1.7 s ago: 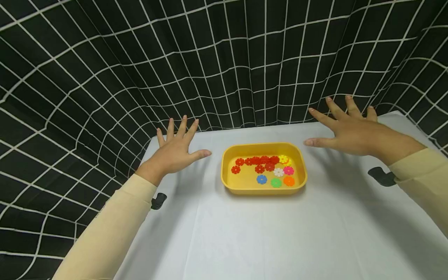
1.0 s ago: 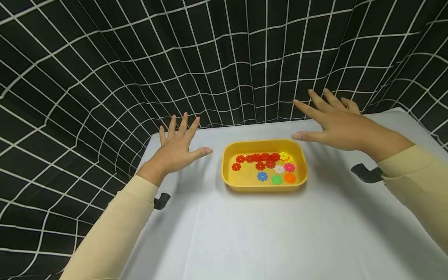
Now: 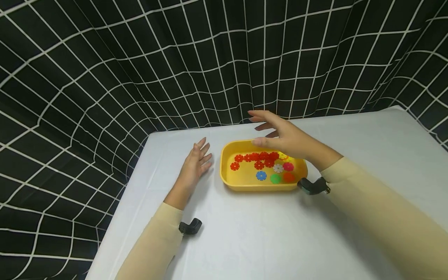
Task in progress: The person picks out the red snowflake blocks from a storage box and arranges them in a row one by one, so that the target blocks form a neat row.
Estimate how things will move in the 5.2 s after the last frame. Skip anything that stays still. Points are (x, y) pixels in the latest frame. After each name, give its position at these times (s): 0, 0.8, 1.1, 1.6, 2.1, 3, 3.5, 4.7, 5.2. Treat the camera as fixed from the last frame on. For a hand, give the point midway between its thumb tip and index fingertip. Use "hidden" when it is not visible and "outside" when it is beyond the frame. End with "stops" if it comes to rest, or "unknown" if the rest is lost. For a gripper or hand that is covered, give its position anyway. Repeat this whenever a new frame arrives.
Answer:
red snowflake block: (239, 158) (239, 158) (239, 158) (240, 159) (241, 161) (248, 144) (267, 136) (314, 150) (314, 154)
left hand: (207, 140) (228, 160) stops
right hand: (255, 127) (232, 144) (232, 156) (241, 162) (242, 162) (253, 143) (273, 134) (319, 147) (319, 152)

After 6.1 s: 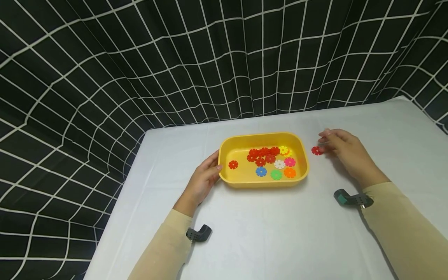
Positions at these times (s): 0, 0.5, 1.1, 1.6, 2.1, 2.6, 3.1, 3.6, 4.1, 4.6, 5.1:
red snowflake block: (233, 165) (233, 165) (233, 165) (233, 165) (233, 165) (233, 165) (233, 165) (233, 165) (236, 167) (236, 165) (234, 155)
right hand: (326, 133) (329, 122) (314, 119) (285, 120) (253, 121) (235, 132) (231, 152) (237, 164) (238, 165) (239, 165) (238, 155)

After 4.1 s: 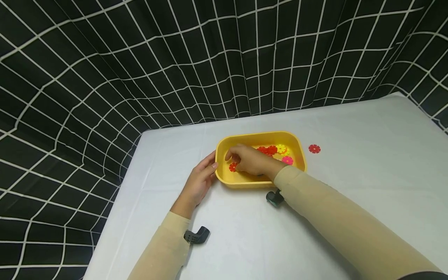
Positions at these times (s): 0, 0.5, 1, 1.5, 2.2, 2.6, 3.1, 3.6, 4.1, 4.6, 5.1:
red snowflake block: (233, 167) (233, 165) (231, 155) (239, 146) (268, 140) (292, 136) (320, 136) (326, 144) stops
right hand: (235, 165) (236, 165) (234, 155) (243, 145) (273, 137) (296, 133) (323, 132) (331, 140) (330, 143) (331, 140) (336, 124)

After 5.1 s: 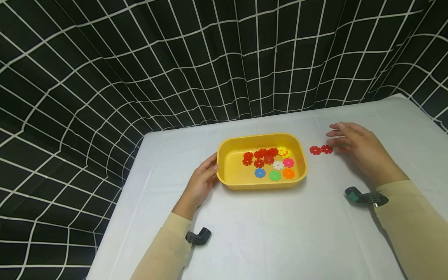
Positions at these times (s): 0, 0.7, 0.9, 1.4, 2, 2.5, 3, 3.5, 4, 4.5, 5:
red snowflake block: (273, 152) (273, 152) (273, 152) (273, 152) (269, 152) (267, 153) (261, 149) (265, 141) (287, 137) (320, 135) (339, 144)
right hand: (336, 126) (315, 120) (302, 122) (270, 128) (262, 147) (270, 152) (267, 147) (271, 139) (292, 134) (325, 132) (345, 139)

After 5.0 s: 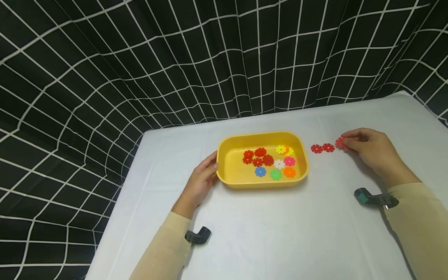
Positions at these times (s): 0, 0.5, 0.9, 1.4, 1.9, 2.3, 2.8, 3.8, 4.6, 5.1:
red snowflake block: (268, 160) (268, 160) (268, 160) (268, 160) (268, 160) (268, 160) (268, 160) (268, 160) (265, 158) (260, 152)
right hand: (348, 137) (347, 141) (348, 140) (345, 134) (335, 124) (322, 124) (292, 129) (263, 148) (270, 155) (266, 149)

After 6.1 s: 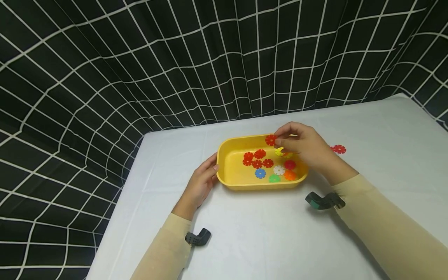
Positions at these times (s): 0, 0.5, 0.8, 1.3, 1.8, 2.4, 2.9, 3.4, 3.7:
red snowflake block: (271, 140) (292, 139) (310, 143) (339, 139) (354, 144) (353, 147) stops
right hand: (280, 138) (301, 137) (319, 140) (346, 138) (365, 140) (364, 143) (365, 141) (367, 139) (362, 135)

